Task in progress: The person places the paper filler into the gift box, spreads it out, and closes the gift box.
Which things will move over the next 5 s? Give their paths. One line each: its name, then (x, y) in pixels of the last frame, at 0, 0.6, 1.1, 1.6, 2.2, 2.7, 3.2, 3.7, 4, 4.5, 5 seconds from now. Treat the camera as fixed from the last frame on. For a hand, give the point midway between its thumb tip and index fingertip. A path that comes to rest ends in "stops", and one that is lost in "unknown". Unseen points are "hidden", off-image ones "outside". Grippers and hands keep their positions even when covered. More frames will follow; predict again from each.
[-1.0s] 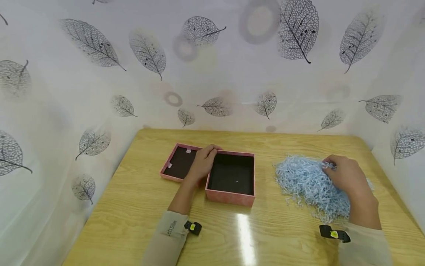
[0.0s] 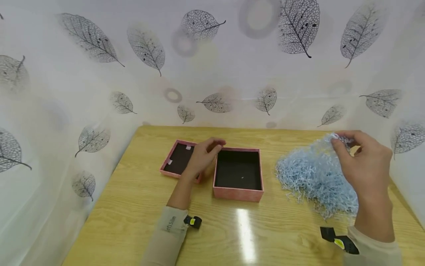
small clump of blue shredded paper: (329, 145) (306, 125) (261, 104) (231, 151) (231, 169) stops
small tuft of blue shredded paper: hidden hidden hidden hidden hidden hidden hidden (304, 152) (308, 147) (312, 135) (307, 132)
right hand: (337, 136) (313, 112) (262, 90) (230, 138) (236, 146) (288, 137) (294, 158) (303, 148) (310, 141) (321, 127) (318, 125)

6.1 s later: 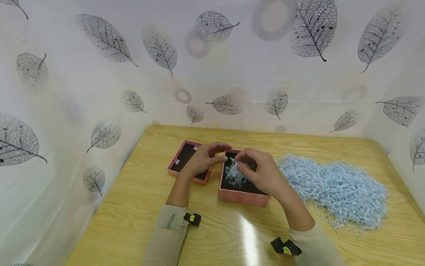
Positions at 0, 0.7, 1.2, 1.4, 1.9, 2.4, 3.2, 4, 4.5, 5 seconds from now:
long clump of blue shredded paper: hidden hidden hidden (300, 172) (306, 166) (315, 158) (319, 160) (340, 128) (303, 131) (261, 135)
right hand: (235, 164) (284, 148) (299, 163) (295, 168) (310, 153) (328, 137) (342, 134) (388, 65) unknown

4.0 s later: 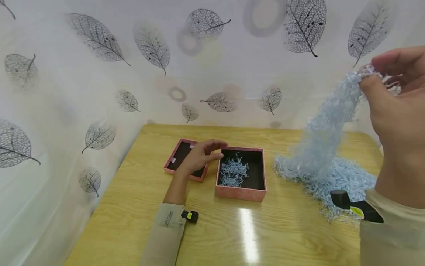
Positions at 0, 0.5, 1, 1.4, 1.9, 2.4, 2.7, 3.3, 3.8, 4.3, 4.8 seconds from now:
long clump of blue shredded paper: (330, 122) (294, 126) (253, 131) (240, 164) (240, 175) stops

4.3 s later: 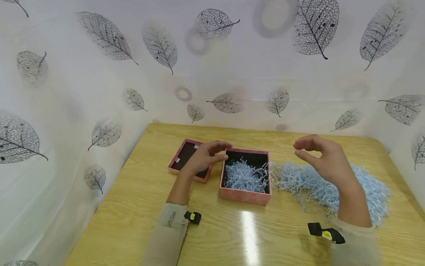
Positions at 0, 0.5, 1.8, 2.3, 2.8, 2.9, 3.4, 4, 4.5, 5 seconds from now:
fluffy clump of blue shredded paper: (302, 178) (302, 178) (313, 150) (271, 142) (242, 162) (242, 166) (247, 171) (238, 174) (242, 173) (242, 173)
right hand: (296, 149) (305, 170) (327, 127) (279, 118) (244, 140) (243, 146) (257, 149) (231, 169) (240, 158) (298, 150)

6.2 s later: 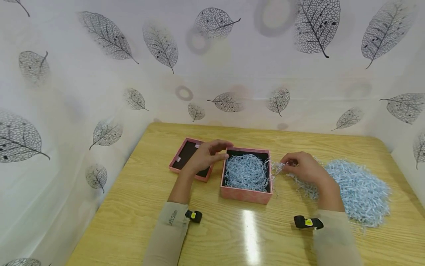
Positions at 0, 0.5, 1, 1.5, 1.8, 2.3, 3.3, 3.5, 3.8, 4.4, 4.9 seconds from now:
wisp of blue shredded paper: (280, 168) (282, 146) (240, 155) hidden hidden hidden hidden hidden hidden hidden hidden
right hand: (281, 166) (283, 146) (242, 157) (235, 174) (264, 156) (279, 165) (265, 162) (253, 163) (231, 178) (227, 175) (267, 152)

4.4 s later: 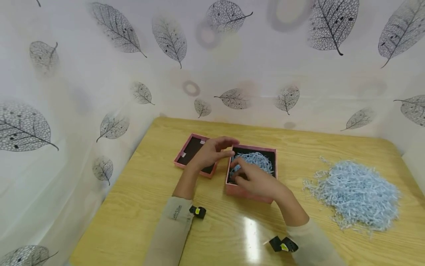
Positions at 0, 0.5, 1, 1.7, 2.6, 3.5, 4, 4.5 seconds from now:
large clump of blue shredded paper: hidden (357, 184) (357, 184) (356, 168) (345, 154) (339, 162) (339, 147) (339, 127)
right hand: (233, 172) (275, 150) (353, 161) (374, 149) (370, 129) (376, 130) unknown

